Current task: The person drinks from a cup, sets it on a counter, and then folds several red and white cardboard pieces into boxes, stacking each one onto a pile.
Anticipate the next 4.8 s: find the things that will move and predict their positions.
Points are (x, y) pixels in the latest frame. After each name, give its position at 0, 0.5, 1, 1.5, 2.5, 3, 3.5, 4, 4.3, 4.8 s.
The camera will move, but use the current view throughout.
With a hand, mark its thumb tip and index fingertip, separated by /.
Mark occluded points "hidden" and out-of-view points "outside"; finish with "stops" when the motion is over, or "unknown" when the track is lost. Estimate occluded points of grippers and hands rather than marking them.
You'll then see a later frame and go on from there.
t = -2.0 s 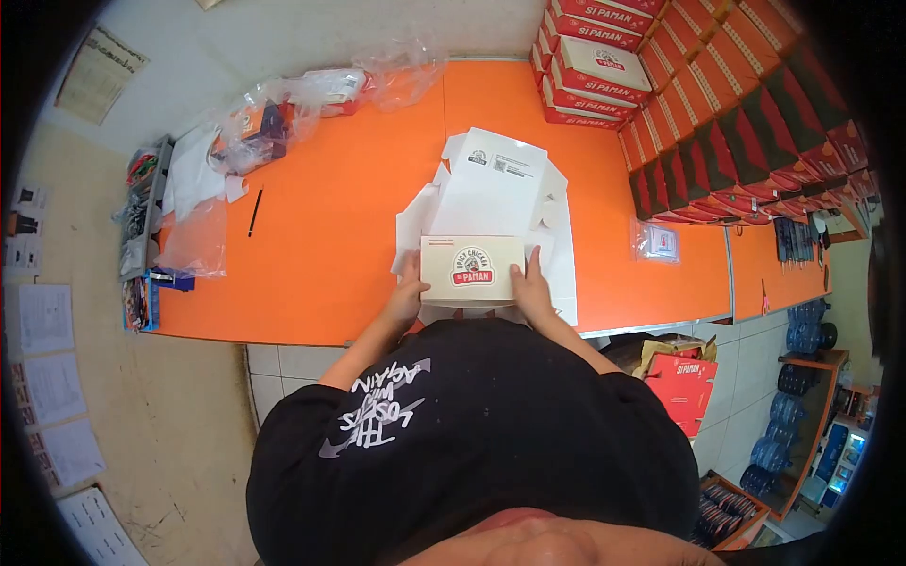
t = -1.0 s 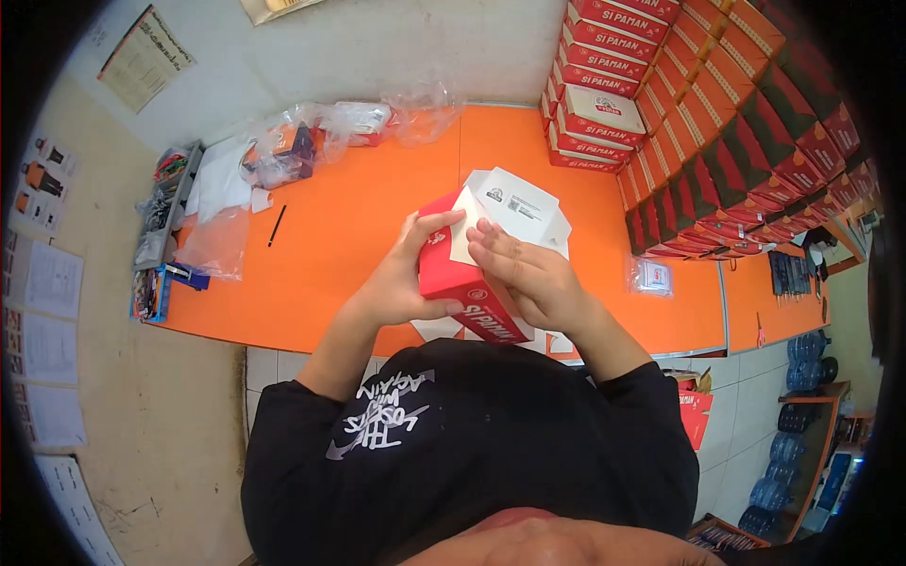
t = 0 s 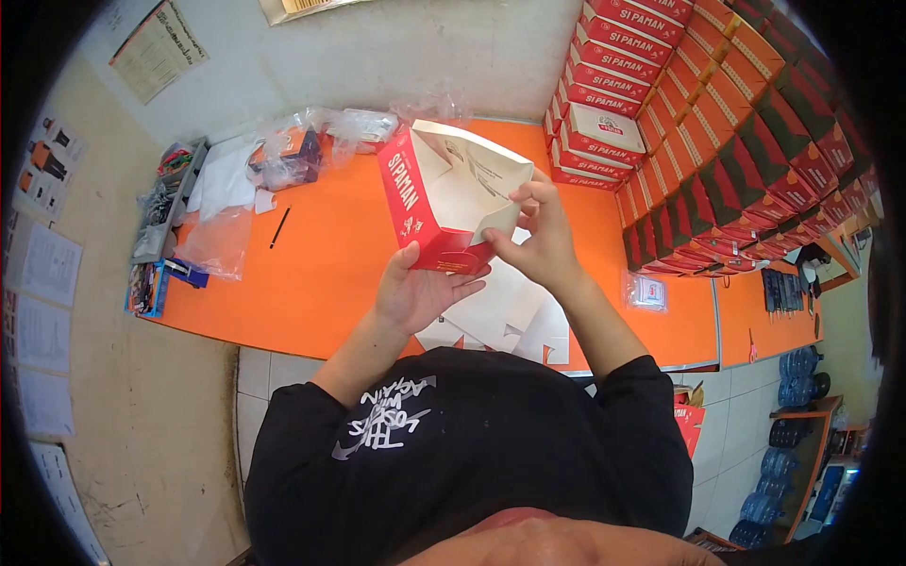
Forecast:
red and white cardboard box: (450, 195) (432, 201) (475, 222) (467, 249) (614, 114) stops
red and white cardboard box: (493, 294) (493, 294) (493, 294) (493, 294) (494, 252) (473, 132) (341, 228) (388, 200) (358, 242) (378, 220)
left hand: (408, 234)/(465, 226) (474, 283)/(469, 237) (419, 234)/(396, 178) (425, 252)/(419, 190) (513, 318)/(506, 292) (439, 180)/(453, 155) (450, 208)/(443, 180) (487, 240)/(483, 209) (476, 243)/(465, 213) (472, 248)/(463, 215)
right hand: (489, 239)/(492, 194) (488, 237)/(479, 187) (520, 277)/(502, 194) (532, 315)/(494, 242) (623, 141)/(625, 110) (481, 255)/(486, 231) (494, 237)/(490, 217) (471, 231)/(467, 211) (450, 222)/(466, 196) (462, 215)/(468, 193)

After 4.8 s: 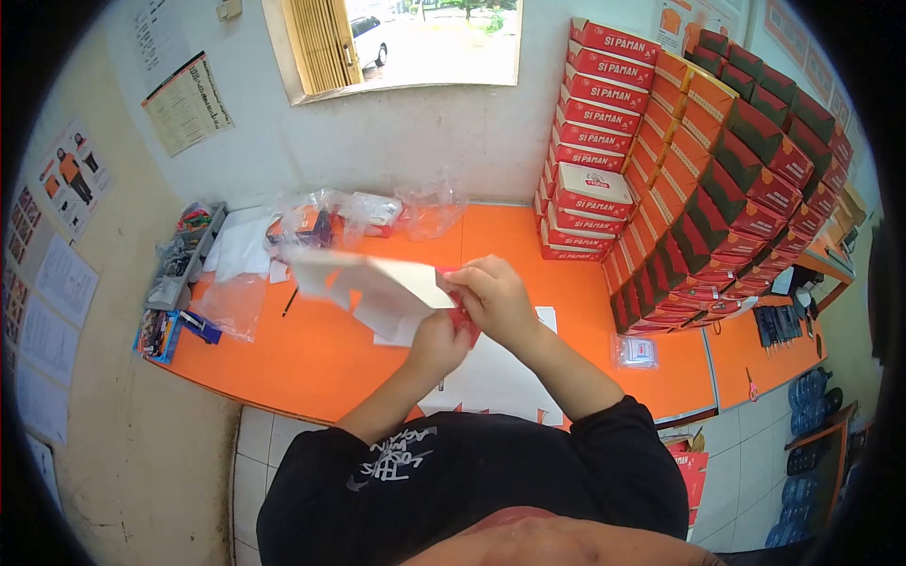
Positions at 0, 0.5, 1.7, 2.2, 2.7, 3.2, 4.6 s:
red and white cardboard box: (385, 290) (389, 319) (341, 334) (307, 346) (322, 363) (314, 352) (356, 377)
left hand: (465, 318)/(457, 290) (423, 302)/(427, 257) (345, 308)/(352, 278) (357, 329)/(357, 309) (370, 339)/(372, 330) (356, 353)/(349, 346) (344, 393)/(363, 384)
right hand: (453, 286)/(456, 268) (449, 295)/(452, 276) (387, 329)/(374, 321) (327, 332)/(316, 311) (351, 339)/(352, 329) (348, 364)/(345, 356) (387, 396)/(363, 380)

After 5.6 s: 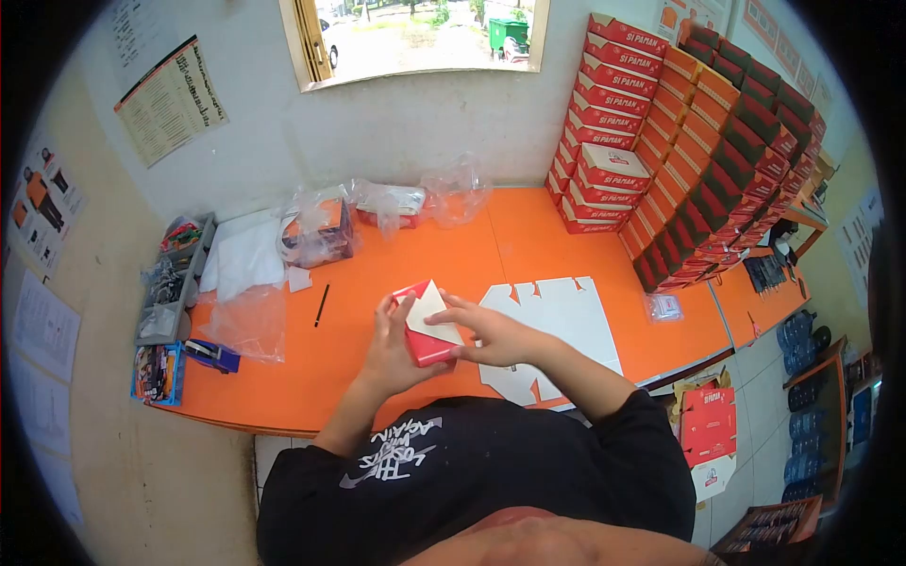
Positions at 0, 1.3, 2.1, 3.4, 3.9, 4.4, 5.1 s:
red and white cardboard box: (428, 323) (397, 300) (400, 277) (412, 366) (419, 379) (420, 388) (421, 390)
left hand: (442, 363)/(412, 293) (384, 326)/(338, 248) (375, 312)/(440, 289) (376, 362)/(373, 347) (380, 374)/(379, 357) (410, 367)/(404, 368) (378, 392)/(379, 391)
right hand: (457, 340)/(433, 308) (440, 357)/(413, 280) (446, 317)/(431, 270) (443, 392)/(406, 368) (430, 361)/(430, 343) (418, 368)/(423, 362) (450, 374)/(449, 351)

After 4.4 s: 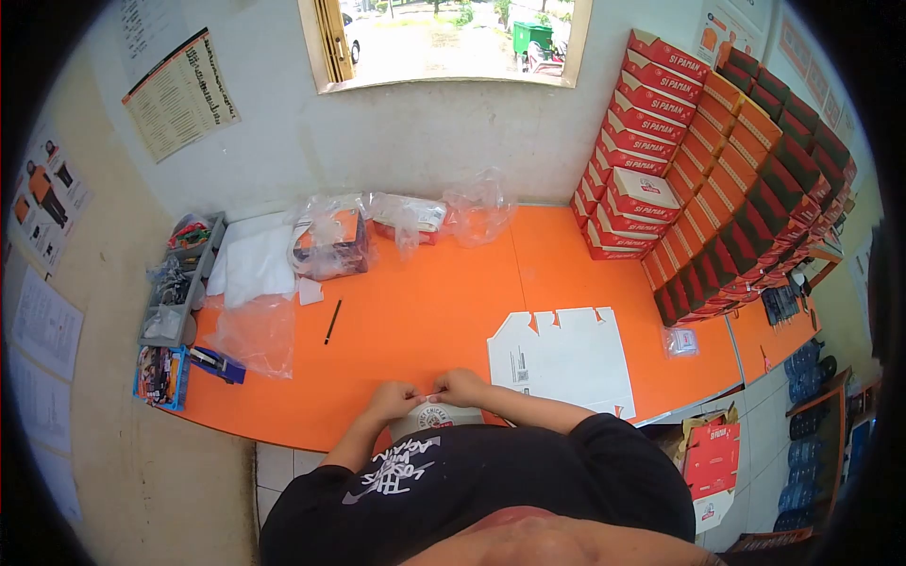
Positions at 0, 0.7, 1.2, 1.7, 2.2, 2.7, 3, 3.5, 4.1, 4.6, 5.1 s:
red and white cardboard box: (432, 416) (432, 417) (428, 414) (447, 424) (498, 379) (640, 212) (656, 173) stops
stack of flat cardboard box blanks: (562, 365) (562, 365) (562, 365) (562, 365) (562, 365) (562, 365) (562, 365) (562, 365) (562, 365) (562, 366) (591, 349)
left hand: (423, 397)/(417, 396) (388, 417)/(389, 414) (393, 440)/(378, 406) (444, 441)/(430, 415) (460, 362)/(452, 364) (583, 227)/(581, 228) (587, 354)/(578, 346) (572, 414)/(575, 380) (572, 415)/(577, 379) (514, 374)/(492, 362) (527, 370)/(522, 351)
right hand: (431, 397)/(436, 390) (463, 406)/(464, 381) (467, 426)/(462, 376) (480, 437)/(489, 414) (553, 390)/(541, 366) (659, 239)/(669, 215) (657, 195)/(664, 169) (605, 208)/(601, 190) (656, 208)/(673, 179) (619, 347)/(620, 338) (650, 350)/(642, 333)

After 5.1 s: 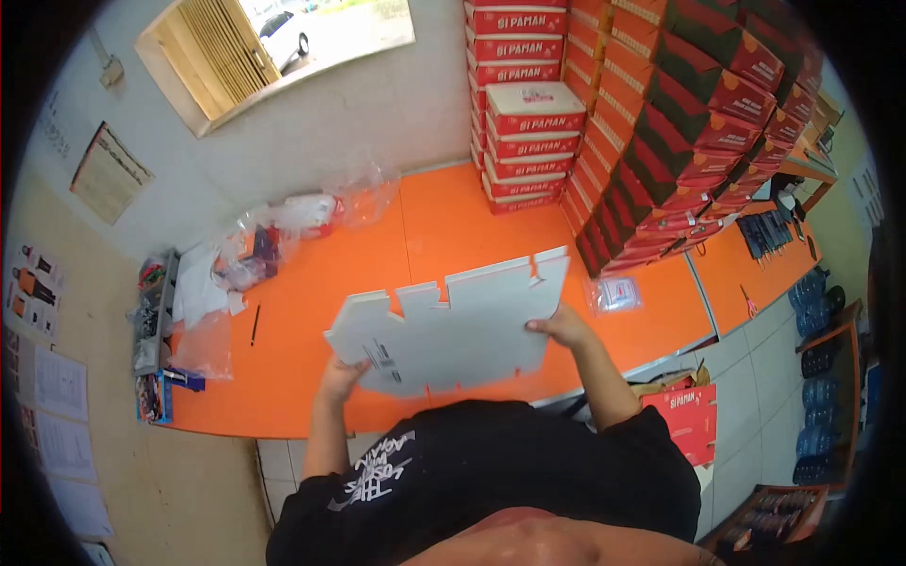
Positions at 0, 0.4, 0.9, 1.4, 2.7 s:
stack of flat cardboard box blanks: (450, 325) (449, 333) (456, 312) (441, 292) (445, 321)
left hand: (370, 355)/(369, 335) (368, 330)/(371, 325) (382, 324)/(383, 315) (365, 306)/(361, 295) (397, 300)/(393, 285)
right hand: (526, 320)/(520, 298) (514, 329)/(510, 316) (524, 308)/(515, 290) (512, 282)/(506, 274) (478, 327)/(477, 323)

